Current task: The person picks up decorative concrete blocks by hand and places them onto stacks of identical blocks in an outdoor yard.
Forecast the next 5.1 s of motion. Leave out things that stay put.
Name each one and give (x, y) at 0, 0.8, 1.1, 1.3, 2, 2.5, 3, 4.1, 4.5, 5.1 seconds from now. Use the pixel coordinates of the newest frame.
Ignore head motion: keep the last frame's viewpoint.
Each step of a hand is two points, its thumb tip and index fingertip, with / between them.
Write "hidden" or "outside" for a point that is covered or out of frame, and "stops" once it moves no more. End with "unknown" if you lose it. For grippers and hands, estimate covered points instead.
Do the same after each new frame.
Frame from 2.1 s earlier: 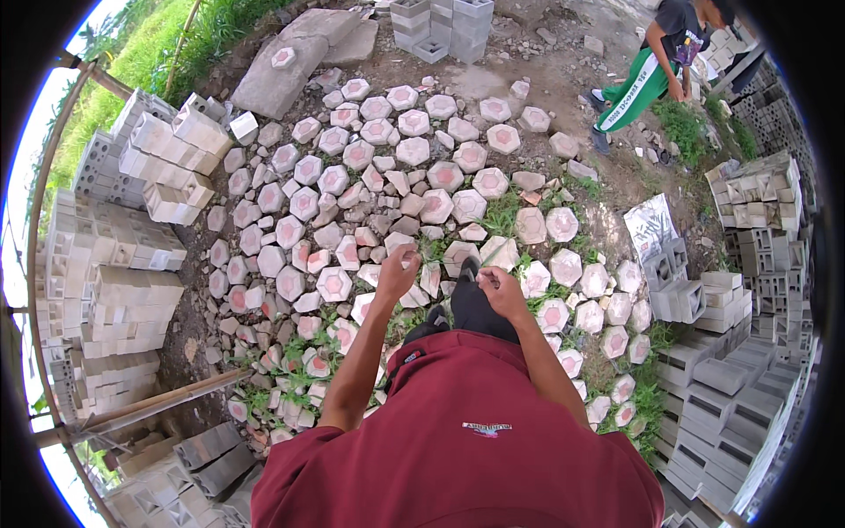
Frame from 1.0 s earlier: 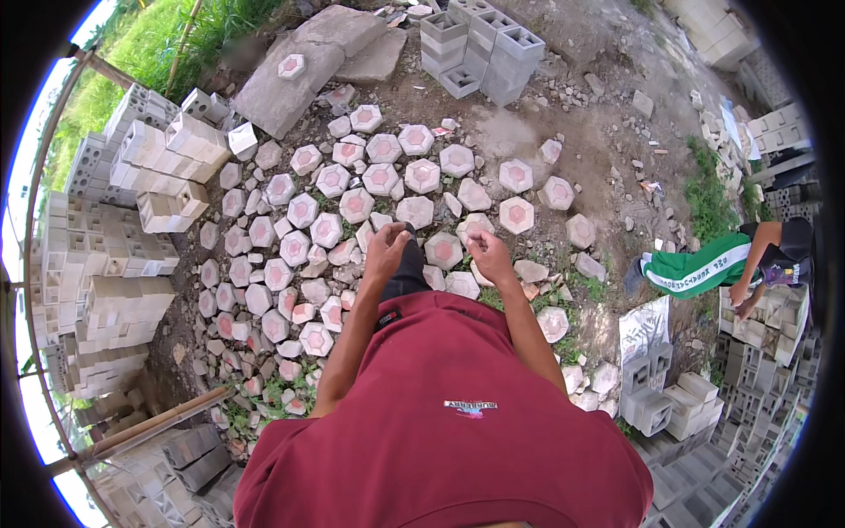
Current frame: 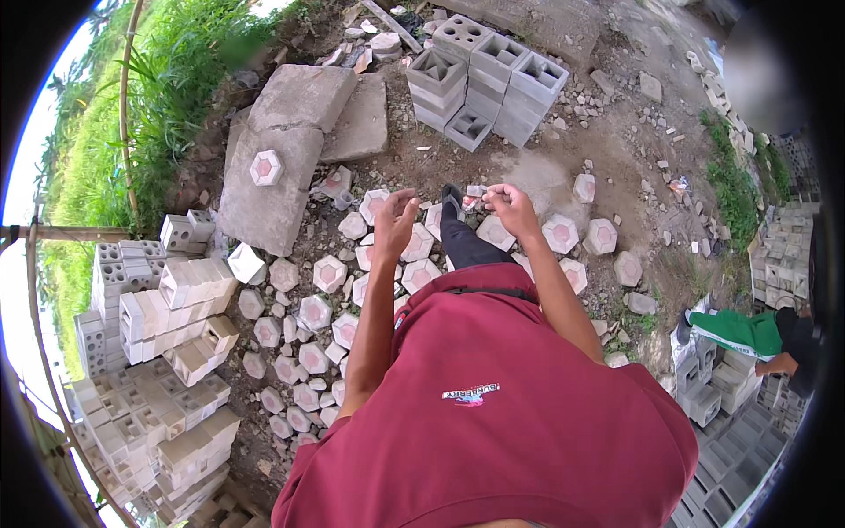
square concrete block with star pattern: (437, 74) (437, 74) (437, 74) (437, 74) (433, 80) (434, 81) (410, 63) (413, 146) (444, 207) (549, 350)
left hand: (415, 202)/(413, 194) (392, 75)/(391, 76) (402, 40)/(403, 42) (403, 30)/(405, 30) (421, 72)/(412, 69) (424, 70)/(421, 72) (396, 55)/(401, 53) (431, 107)/(436, 128) (479, 172)/(476, 189) (600, 331)/(582, 339)
right hand: (491, 193)/(488, 193) (427, 66)/(430, 69) (443, 47)/(447, 50) (450, 36)/(454, 40) (446, 78)/(464, 85) (447, 81)/(454, 87) (428, 64)/(434, 71) (379, 183)/(399, 179) (393, 240)/(415, 244) (500, 380)/(501, 376)

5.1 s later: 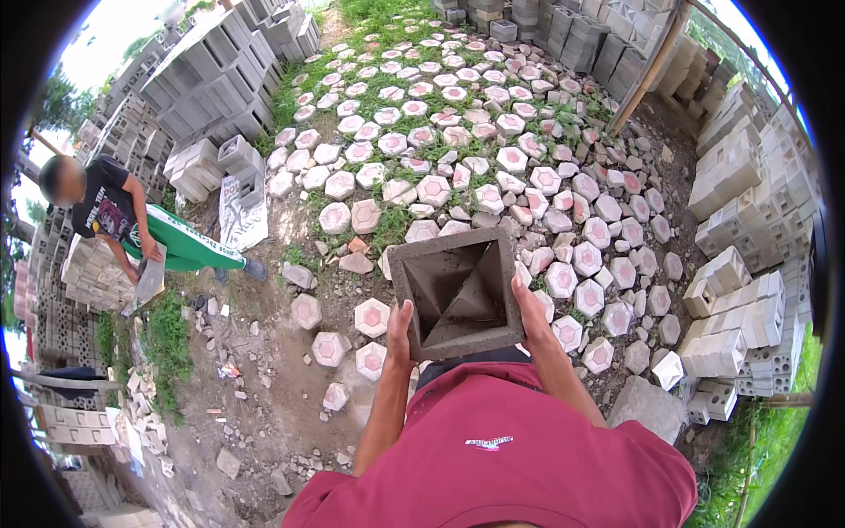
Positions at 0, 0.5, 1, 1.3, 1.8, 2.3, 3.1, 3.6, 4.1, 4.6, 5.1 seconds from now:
square concrete block with star pattern: (458, 293) (427, 200) (414, 90) (411, 65) (402, 29) (400, 13) outside outside outside (493, 6) (498, 18)
left hand: (405, 302)/(417, 293) (379, 203)/(394, 207) (378, 95)/(385, 103) (378, 69)/(385, 81) (370, 35)/(381, 43) (381, 15)/(385, 23) outside outside outside (483, 2)/(483, 7) (491, 13)/(487, 18)
right hand: (517, 279)/(504, 273) (478, 183)/(468, 193) (452, 72)/(440, 85) (445, 47)/(435, 59) (427, 13)/(421, 24) (425, 2)/(419, 11) outside outside outside (501, 8)/(500, 12) (502, 23)/(505, 26)

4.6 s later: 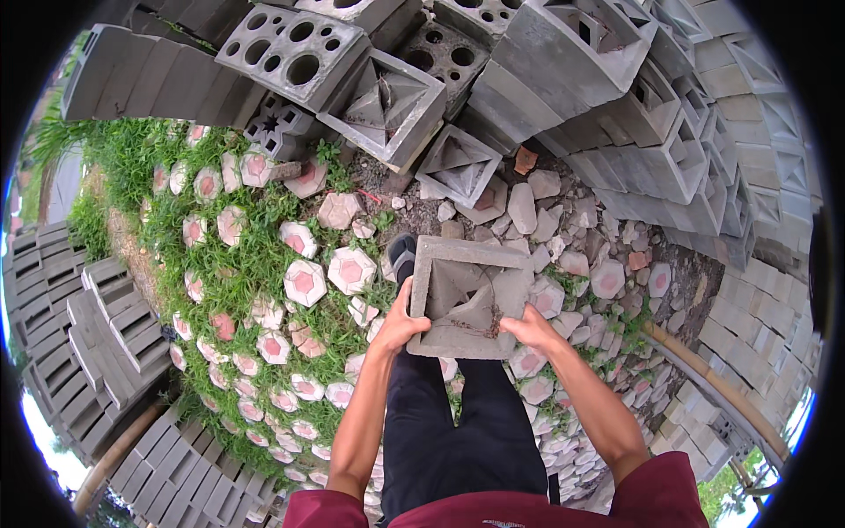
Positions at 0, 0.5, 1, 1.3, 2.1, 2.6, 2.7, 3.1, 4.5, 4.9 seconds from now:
square concrete block with star pattern: (467, 298) (459, 211) (474, 168) (467, 162) (467, 160) (458, 162) (458, 162) (458, 162) hidden hidden
left hand: (430, 323)/(417, 275) (433, 214)/(413, 196) (453, 185)/(443, 192) (448, 177)/(439, 180) (441, 175)/(434, 174) (372, 271)/(371, 253) (347, 330)/(348, 305) (322, 465)/(322, 449) outside outside
right hand: (502, 322)/(497, 314) (483, 241)/(491, 248) (491, 197)/(500, 202) (483, 187)/(493, 193) (483, 180)/(494, 185) (491, 268)/(491, 247) (484, 310)/(475, 284) (373, 461)/(372, 447) outside outside

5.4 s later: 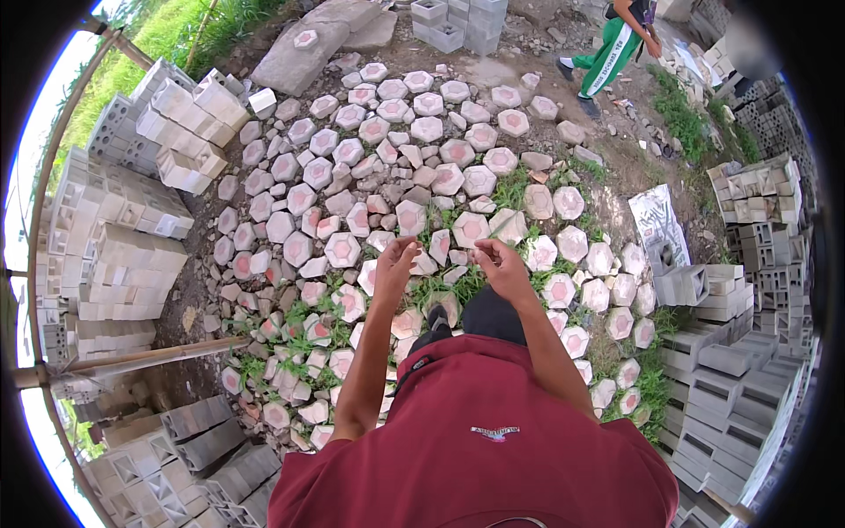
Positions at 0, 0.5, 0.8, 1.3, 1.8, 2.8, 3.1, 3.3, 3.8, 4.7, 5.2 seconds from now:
left hand: (413, 245)/(417, 239) (424, 150)/(426, 151) (438, 79)/(439, 83) (437, 61)/(439, 65) (378, 18)/(381, 23) outside outside outside outside outside outside
right hand: (478, 254)/(477, 247) (490, 147)/(487, 147) (486, 82)/(484, 84) (469, 67)/(468, 71) (418, 24)/(420, 28) outside outside outside outside outside outside

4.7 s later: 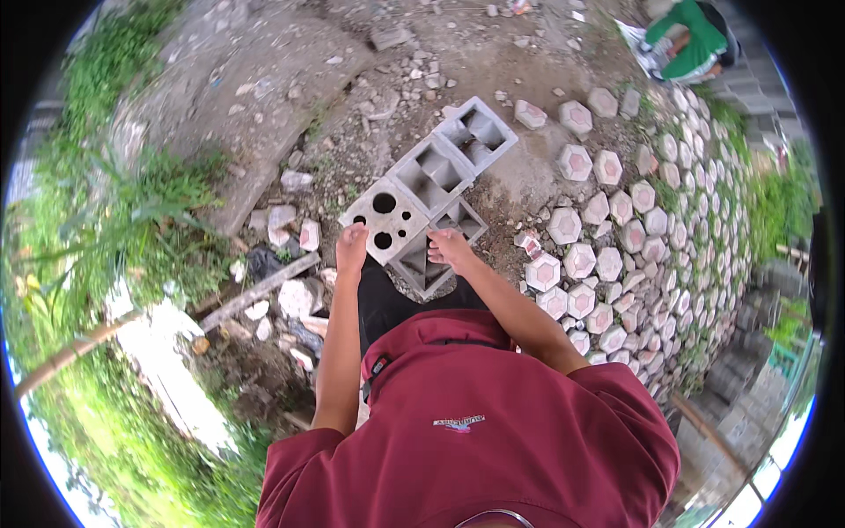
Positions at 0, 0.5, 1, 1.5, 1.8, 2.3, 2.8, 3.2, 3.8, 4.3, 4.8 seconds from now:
square concrete block with round holes: (384, 220) (387, 229) (390, 229) (389, 232) (387, 234) (402, 293) (471, 376) (500, 416) (589, 416) (675, 379) (712, 381)
left hand: (367, 229)/(365, 226) (356, 221)/(349, 201) (370, 219)/(371, 202) (364, 226)/(370, 201) (360, 229)/(368, 206) (382, 263)/(390, 261) (458, 348)/(474, 325) (509, 387)/(512, 377) (631, 383)/(610, 378) (705, 346)/(685, 339) (734, 354)/(720, 356)
right hand: (429, 231)/(434, 237) (402, 255)/(429, 263) (396, 256)/(423, 246) (393, 256)/(418, 251) (392, 261)/(410, 254) (412, 328)/(431, 314) (502, 421)/(504, 397) (515, 460)/(509, 433) (583, 459)/(582, 435) (671, 423)/(666, 395) (708, 413)/(701, 394)

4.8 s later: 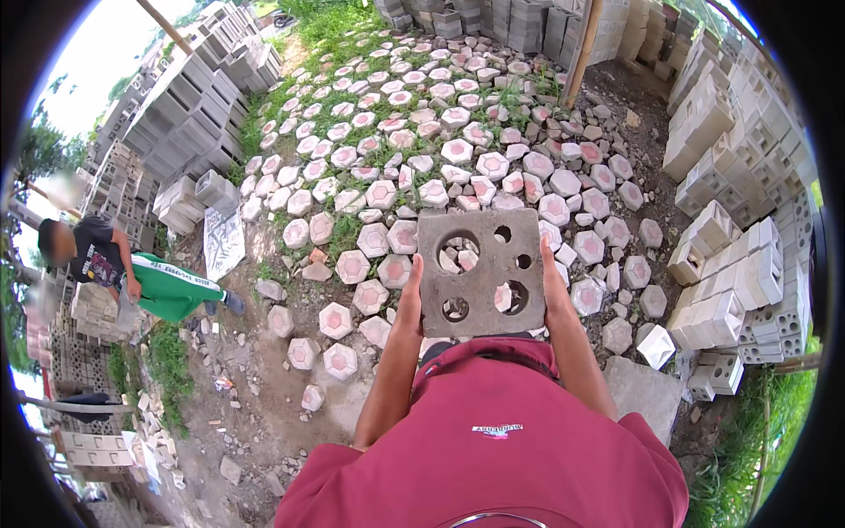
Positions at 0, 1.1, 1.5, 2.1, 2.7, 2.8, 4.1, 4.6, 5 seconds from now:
square concrete block with round holes: (481, 272) (413, 62) (412, 32) (409, 7) outside outside outside outside outside
left hand: (414, 255)/(438, 252) (388, 59)/(395, 69) (390, 30)/(396, 40) (391, 7)/(398, 13) outside/(375, 4) outside/(375, 3) outside outside outside
right hand: (547, 238)/(519, 246) (440, 43)/(439, 62) (428, 19)/(428, 31) outside/(423, 7) outside outside outside outside outside

